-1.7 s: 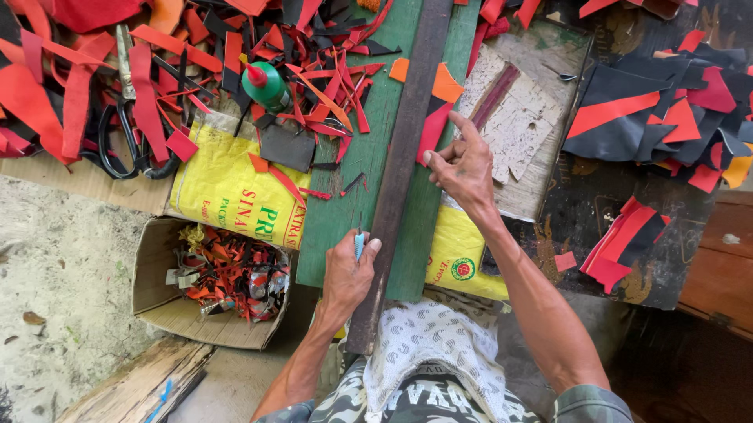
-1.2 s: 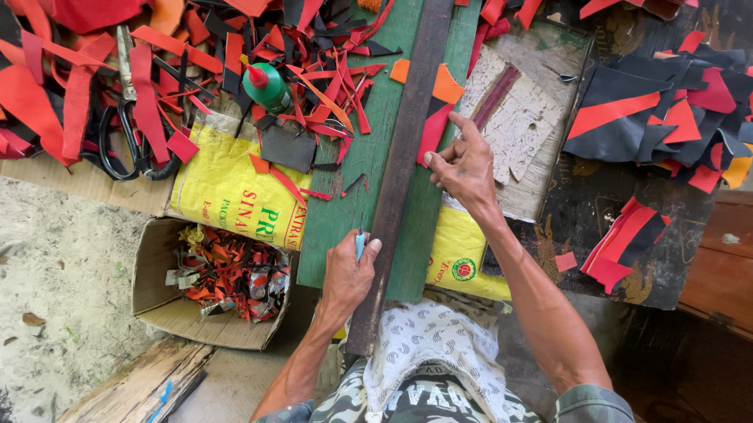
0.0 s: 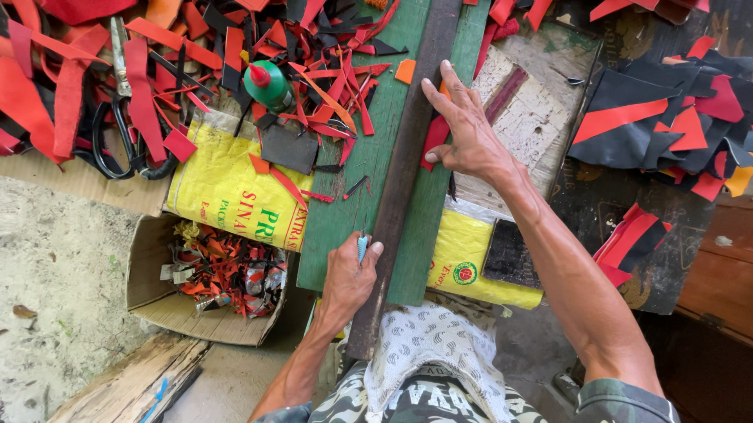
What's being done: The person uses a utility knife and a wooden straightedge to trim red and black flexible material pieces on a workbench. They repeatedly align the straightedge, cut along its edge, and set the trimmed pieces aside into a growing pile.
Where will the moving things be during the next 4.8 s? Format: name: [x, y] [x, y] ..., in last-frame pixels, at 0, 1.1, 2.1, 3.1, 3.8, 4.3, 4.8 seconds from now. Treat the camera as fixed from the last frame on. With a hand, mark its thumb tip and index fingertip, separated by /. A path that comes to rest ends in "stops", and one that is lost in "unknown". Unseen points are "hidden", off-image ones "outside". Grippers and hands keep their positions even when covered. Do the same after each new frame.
light blue utility knife: [361, 247] [334, 223] [433, 66] [432, 77] [435, 69] [432, 72] [426, 110]
long dark wooden straightedge: [407, 149] [414, 146] [427, 128] stops
orange, black and crimson patchwork piece: [437, 123] [445, 119] [460, 100] stops
left hand: [380, 242]/[369, 245] [358, 218]/[341, 203] [437, 61]/[439, 67] [428, 87]/[425, 93] [436, 67]/[433, 74] [431, 75]/[426, 85] [424, 115]/[423, 120]
right hand: [431, 163]/[425, 82] [416, 154]/[435, 75] [437, 135]/[446, 59] stops

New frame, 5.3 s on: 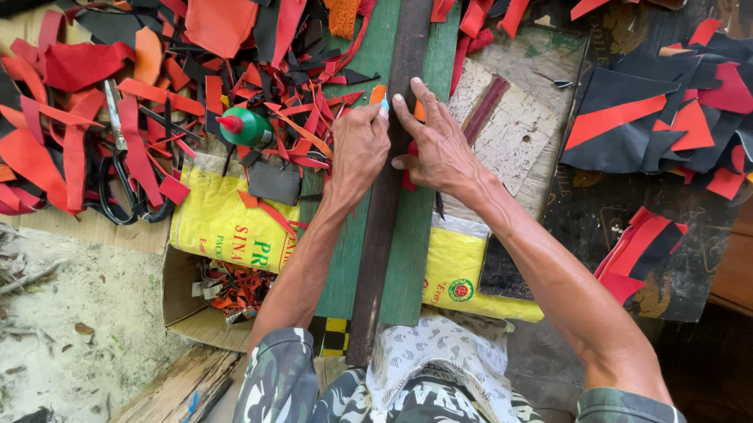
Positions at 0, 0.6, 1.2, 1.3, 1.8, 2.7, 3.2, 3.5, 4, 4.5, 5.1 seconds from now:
light blue utility knife: [384, 107] [379, 144] [351, 86] [328, 90] [365, 246] [334, 192] [91, 52] [146, 9] [163, 16] [172, 75] [316, 240]
long dark wooden straightedge: [391, 161] [390, 163] [391, 165] [392, 166] [391, 172] [366, 114] [347, 159] [347, 159] [347, 159] [347, 159] [359, 153]
orange, black and crimson patchwork piece: [416, 136] [416, 138] [415, 144] [417, 146] [422, 131] [469, 164] [613, 133] [622, 124] stops
red patchwork piece with black middle stripe: [224, 14] [224, 14] [224, 14] [224, 14] [224, 14] [224, 14] [224, 14] outside [221, 2] [261, 49] [414, 169]
left hand: [382, 110]/[383, 116] [377, 152]/[375, 157] [358, 90]/[352, 81] [339, 107]/[324, 90] [391, 264]/[358, 249] [365, 193]/[350, 183] [134, 62]/[121, 63] [194, 54]/[146, 33] [211, 67]/[143, 28] [223, 83]/[219, 66] [340, 240]/[314, 219]
right hand: [399, 167]/[399, 97] [398, 172]/[400, 102] [400, 177]/[411, 104] [398, 176]/[412, 107] [417, 164]/[444, 123] [495, 188]/[506, 155] [612, 181]/[636, 163] [576, 192]/[598, 166] [567, 199]/[589, 174] [551, 202]/[571, 177] [472, 199]/[481, 172]

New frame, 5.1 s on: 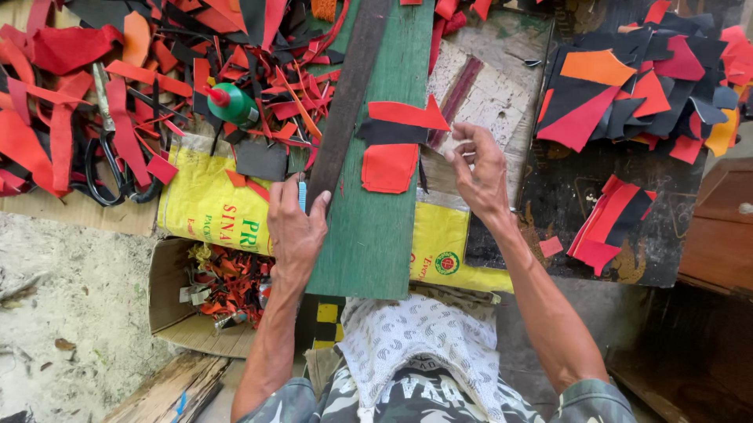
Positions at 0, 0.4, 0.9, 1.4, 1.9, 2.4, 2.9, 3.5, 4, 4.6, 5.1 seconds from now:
light blue utility knife: [302, 194] [301, 194] [303, 194] [306, 194] [312, 194] [305, 234] [288, 268] [272, 290] [330, 284] [326, 286] [322, 280]
long dark wooden straightedge: [342, 118] [340, 124] [340, 125] [345, 121] [350, 115] [351, 120] [344, 128] [332, 167] [369, 154] [367, 155] [363, 154]
red patchwork piece with black middle stripe: [395, 135] [394, 137] [399, 136] [451, 124] [509, 125] [511, 127] [509, 129] [405, 133] [392, 112] [392, 110] [384, 111]
left hand: [325, 194]/[300, 173] [333, 196]/[302, 183] [336, 197]/[304, 184] [338, 196]/[308, 183] [345, 197]/[314, 183] [334, 237]/[303, 220] [321, 277]/[283, 281] [292, 294]/[300, 290] [344, 275]/[338, 291] [339, 276]/[334, 288] [335, 271]/[330, 280]
right hand: [449, 153]/[456, 126] [440, 123]/[447, 100] [440, 122]/[439, 108] [498, 111]/[497, 99] [562, 117]/[568, 103] [562, 121]/[572, 100] [550, 123]/[567, 104] [436, 117]/[439, 100] [410, 92]/[416, 76] [409, 93]/[414, 71] [361, 142]/[364, 87]

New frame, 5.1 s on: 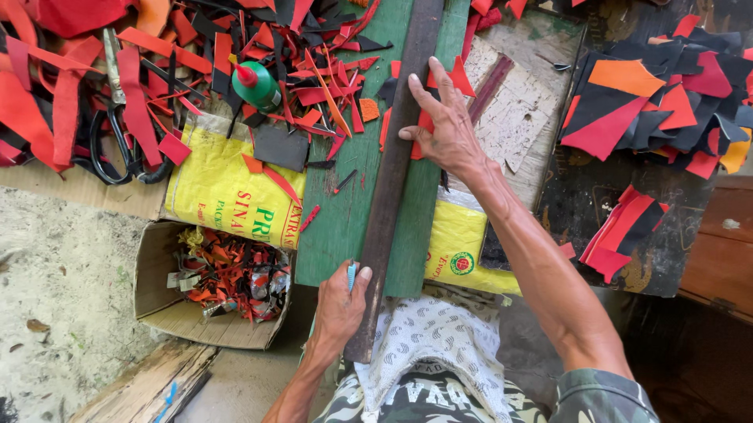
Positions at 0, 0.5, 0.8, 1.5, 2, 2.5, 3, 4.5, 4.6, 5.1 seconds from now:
light blue utility knife: [352, 276] [350, 267] [352, 268] [354, 269] [350, 270] [333, 283] [374, 120] [409, 70] [408, 80] [403, 102]
long dark wooden straightedge: [398, 147] [397, 141] [400, 139] [401, 141] [395, 145] [396, 141] [406, 127] [414, 121] stops
red patchwork piece with black middle stripe: [426, 103] [426, 98] [433, 95] [431, 101] [424, 101] [424, 95] [437, 85] [447, 76] stops
left hand: [367, 268]/[359, 277] [367, 261]/[356, 261] [369, 263]/[359, 265] [370, 265]/[359, 266] [365, 265]/[355, 272] [345, 286]/[337, 302] [376, 129]/[378, 117] [409, 76]/[407, 80] [407, 86]/[407, 80] [400, 110]/[403, 101]
right hand: [401, 135]/[411, 77] [399, 155]/[411, 72] [401, 152]/[425, 63] [399, 150]/[415, 80] [397, 158]/[412, 83] [398, 155]/[412, 79] [406, 139]/[417, 68] [418, 133]/[425, 57] stops

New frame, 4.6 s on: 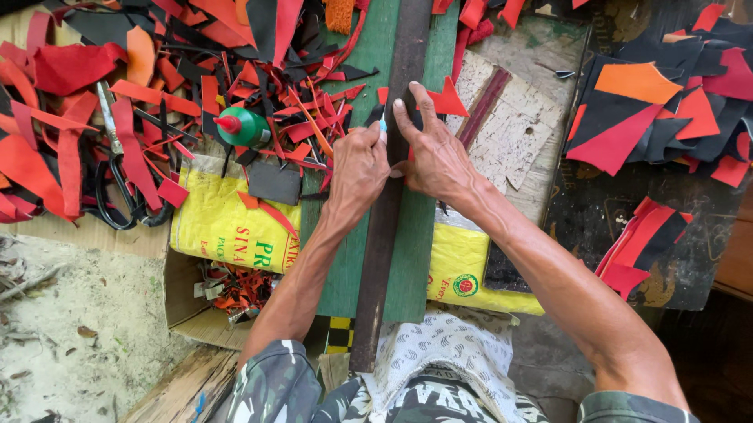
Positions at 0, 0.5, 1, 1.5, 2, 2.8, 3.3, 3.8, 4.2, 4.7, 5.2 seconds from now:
light blue utility knife: [382, 127] [379, 149] [376, 175] [364, 194] [386, 109] [387, 125] [378, 166] [334, 198] [385, 111] [389, 111] [388, 122]
left hand: [382, 133]/[383, 126] [377, 158]/[379, 148] [374, 184]/[375, 177] [362, 202]/[361, 189] [384, 114]/[383, 104] [385, 132]/[383, 136] [376, 177]/[380, 170] [337, 206]/[336, 188] [388, 111]/[392, 120] [389, 113]/[387, 122] [387, 128]/[384, 134]

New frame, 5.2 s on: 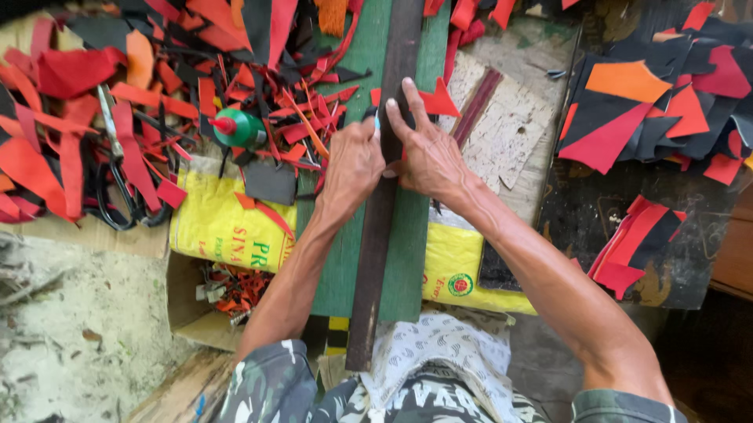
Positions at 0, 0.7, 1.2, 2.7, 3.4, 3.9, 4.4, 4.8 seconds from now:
light blue utility knife: [376, 122] [340, 143] [358, 107] [371, 123] [254, 207] [328, 346] [290, 321] [298, 304]
long dark wooden straightedge: [385, 163] [383, 171] [385, 166] [386, 166] [386, 176] [386, 176] [366, 145] [365, 147]
red patchwork piece with black middle stripe: [420, 118] [418, 126] [422, 123] [424, 125] [423, 141] [424, 141] [588, 133] [659, 122]
left hand: [375, 128]/[373, 134] [350, 150]/[344, 154] [364, 115]/[353, 120] [370, 131]/[370, 139] [274, 206]/[258, 205] [351, 348]/[330, 354] [317, 327]/[309, 321] [322, 309]/[313, 306]
right hand: [401, 182]/[392, 105] [389, 185]/[391, 111] [391, 182]/[391, 106] [393, 184]/[393, 105] [424, 156]/[444, 121] [452, 119]/[457, 118] [660, 99]/[664, 99] [574, 170]/[595, 131]

